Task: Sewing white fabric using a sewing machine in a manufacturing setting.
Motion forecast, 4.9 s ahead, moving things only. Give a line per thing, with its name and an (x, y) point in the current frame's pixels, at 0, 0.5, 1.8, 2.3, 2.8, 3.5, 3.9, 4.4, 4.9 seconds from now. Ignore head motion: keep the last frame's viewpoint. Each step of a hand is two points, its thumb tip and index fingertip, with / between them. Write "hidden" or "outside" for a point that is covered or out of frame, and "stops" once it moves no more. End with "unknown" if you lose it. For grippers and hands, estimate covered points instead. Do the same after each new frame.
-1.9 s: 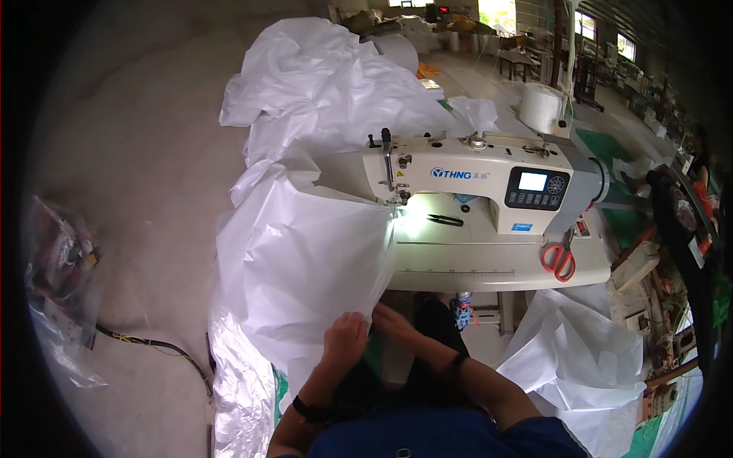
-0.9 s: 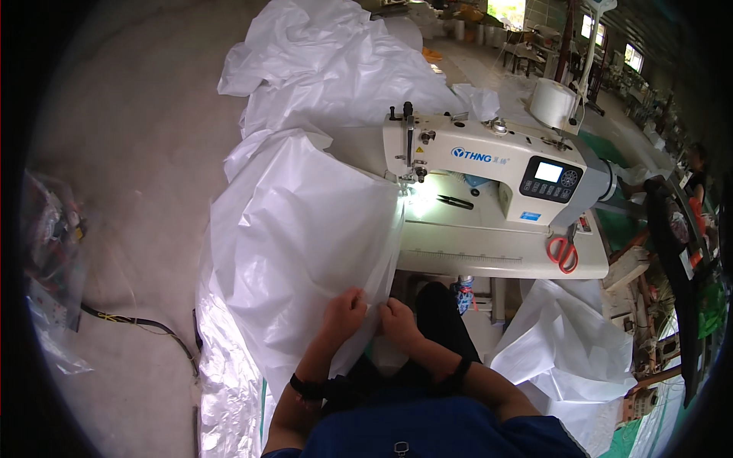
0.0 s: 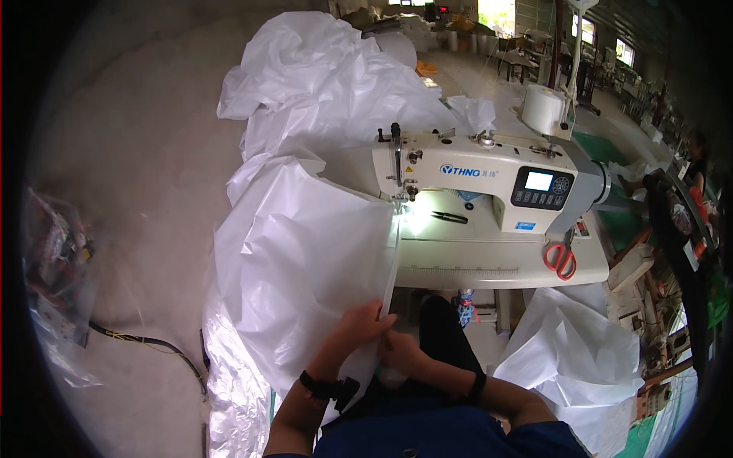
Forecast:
large white woven fabric bag: (307, 258) (301, 256) (301, 242) (307, 200) (295, 198) (290, 249) (296, 250) (299, 247) (302, 247)
left hand: (385, 320)/(380, 315) (394, 322)/(387, 321) (303, 280)/(296, 264) (292, 228)/(295, 223) (293, 219)/(288, 212) (288, 272)/(277, 255) (287, 265)/(273, 252) (286, 254)/(274, 240) (349, 319)/(338, 297)
right hand: (381, 343)/(382, 340) (396, 272)/(406, 252) (384, 325)/(383, 318) (318, 280)/(316, 274) (304, 294)/(302, 281) (326, 380)/(319, 376) (343, 337)/(351, 337) (376, 394)/(368, 389) (368, 380)/(362, 369)

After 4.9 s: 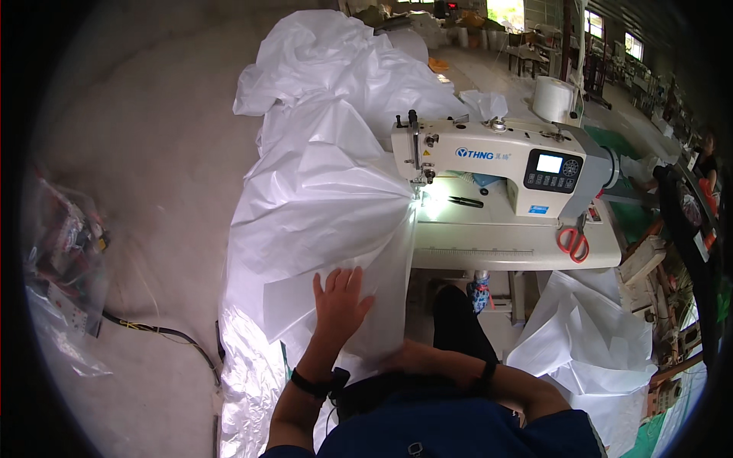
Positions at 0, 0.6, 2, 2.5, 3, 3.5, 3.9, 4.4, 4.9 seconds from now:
left hand: (369, 298)/(359, 276) (334, 295)/(326, 285) (301, 272)/(294, 273) (362, 295)/(362, 285) (294, 297)/(291, 293) (368, 327)/(372, 317) (365, 381)/(361, 378) (330, 319)/(330, 309) (316, 301)/(314, 300)
right hand: (386, 362)/(380, 352) (393, 304)/(390, 305) (376, 282)/(373, 286) (366, 309)/(364, 314) (374, 310)/(374, 314) (333, 284)/(332, 277) (396, 310)/(404, 306) (405, 310)/(397, 311) (376, 309)/(381, 311)

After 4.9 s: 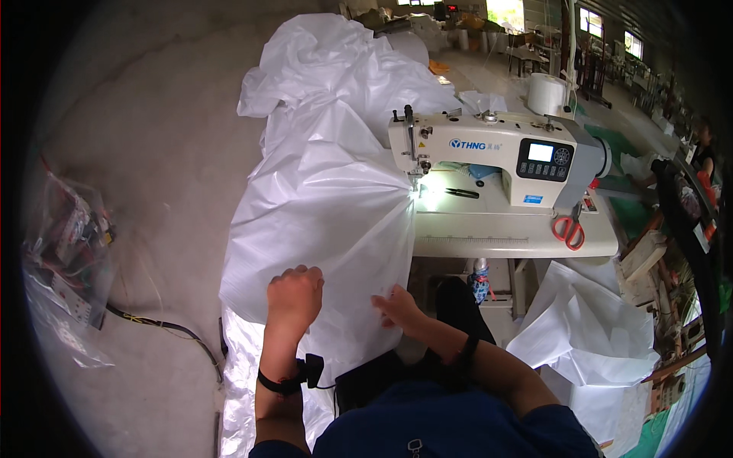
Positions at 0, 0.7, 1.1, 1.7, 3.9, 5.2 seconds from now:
large white woven fabric bag: (321, 229) (322, 227) (321, 222) (324, 219) (321, 233) (324, 211)
left hand: (316, 283)/(314, 282) (316, 300)/(315, 299) (304, 317)/(303, 319) (317, 269)/(320, 255) (381, 344)/(372, 345) (405, 289)/(403, 285)
right hand: (375, 295)/(380, 299) (396, 282)/(395, 282) (375, 282)/(373, 285) (372, 306)/(377, 308) (409, 344)/(408, 342) (412, 255)/(420, 232)

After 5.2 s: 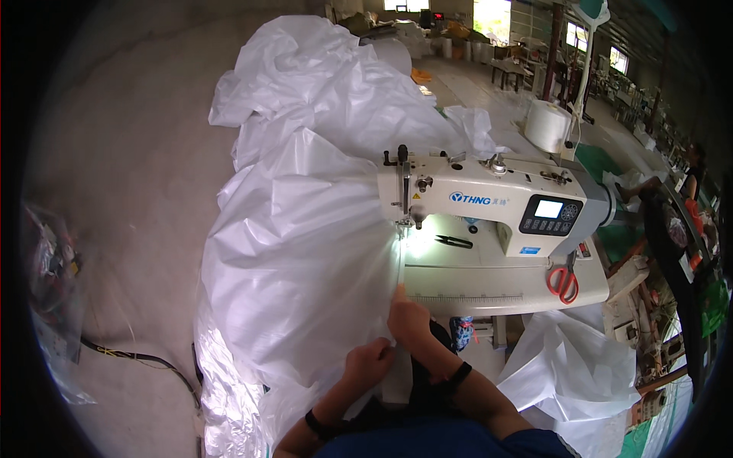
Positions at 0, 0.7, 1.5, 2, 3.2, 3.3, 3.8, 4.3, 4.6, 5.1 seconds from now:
large white woven fabric bag: (300, 263) (298, 256) (293, 250) (298, 213) (300, 264) (293, 266) (294, 278) (299, 280) (290, 291) (263, 298)
left hand: (392, 353)/(389, 347) (335, 307)/(331, 293) (288, 282)/(290, 267) (296, 223)/(298, 219) (295, 286)/(286, 268) (295, 282)/(285, 266) (296, 278)/(290, 265) (336, 336)/(326, 336) (338, 360)/(334, 356) (293, 364)/(291, 340)
right hand: (397, 312)/(407, 286) (397, 270)/(403, 256) (355, 328)/(353, 322) (315, 278)/(318, 276) (377, 412)/(367, 412) (386, 417)/(381, 418) (374, 416)/(377, 416) (396, 362)/(402, 344) (357, 328)/(350, 330) (319, 423)/(278, 398)

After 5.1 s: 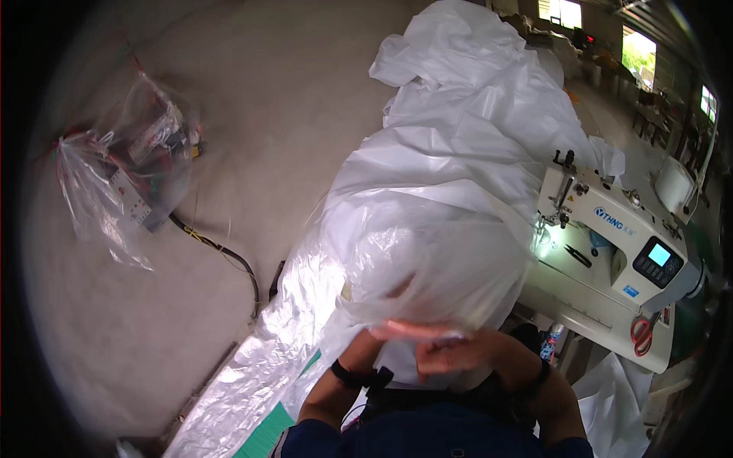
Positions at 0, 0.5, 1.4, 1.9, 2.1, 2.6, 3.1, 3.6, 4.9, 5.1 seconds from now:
large white woven fabric bag: (424, 229) (427, 242) (448, 223) (450, 224) (451, 225) (460, 227) (457, 223) (452, 228) (446, 207) (445, 204)
left hand: (413, 302)/(420, 280) (292, 350)/(297, 346) (442, 234)/(438, 216) (484, 307)/(484, 290) (490, 319)/(487, 312) (506, 298)/(507, 294) (519, 281)/(513, 281) (520, 286)/(520, 291) (442, 223)/(441, 206) (447, 216)/(446, 199)
right hand: (427, 359)/(399, 322) (448, 346)/(436, 349) (470, 348)/(461, 350) (493, 323)/(486, 322) (498, 325)/(491, 326) (498, 326)/(487, 327) (506, 331)/(507, 325) (495, 348)/(499, 340) (524, 267)/(534, 251) (526, 260)/(537, 244)

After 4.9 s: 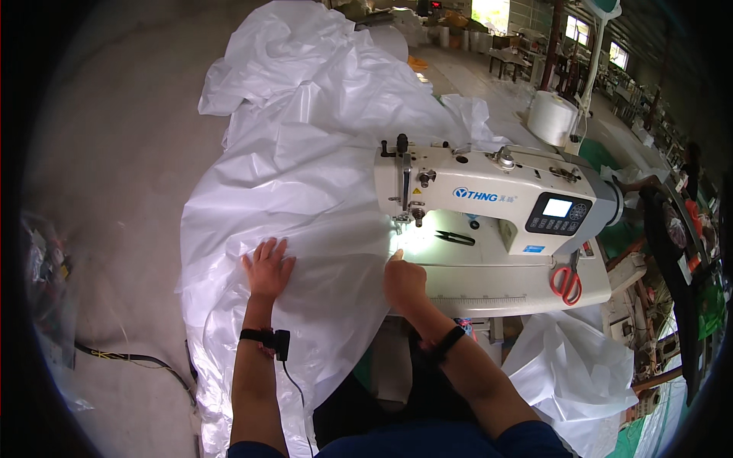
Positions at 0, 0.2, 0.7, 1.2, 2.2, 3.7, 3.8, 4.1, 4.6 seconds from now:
large white woven fabric bag: (286, 246) (285, 243) (285, 240) (276, 252) (273, 257) (269, 235) (270, 233) (261, 232) (260, 248)
left hand: (290, 262)/(283, 244) (293, 253)/(286, 235) (293, 248)/(285, 231) (267, 244)/(255, 220) (333, 440)/(337, 433) (274, 228)/(270, 213) (274, 226)/(270, 211) (270, 230)/(265, 215) (299, 285)/(290, 261)
right hand: (396, 274)/(402, 252) (396, 265)/(403, 243) (398, 261)/(401, 242) (400, 257)/(401, 253) (377, 328)/(365, 334) (329, 313)/(328, 300) (326, 306)/(325, 293) (299, 303)/(296, 286) (320, 380)/(317, 352)

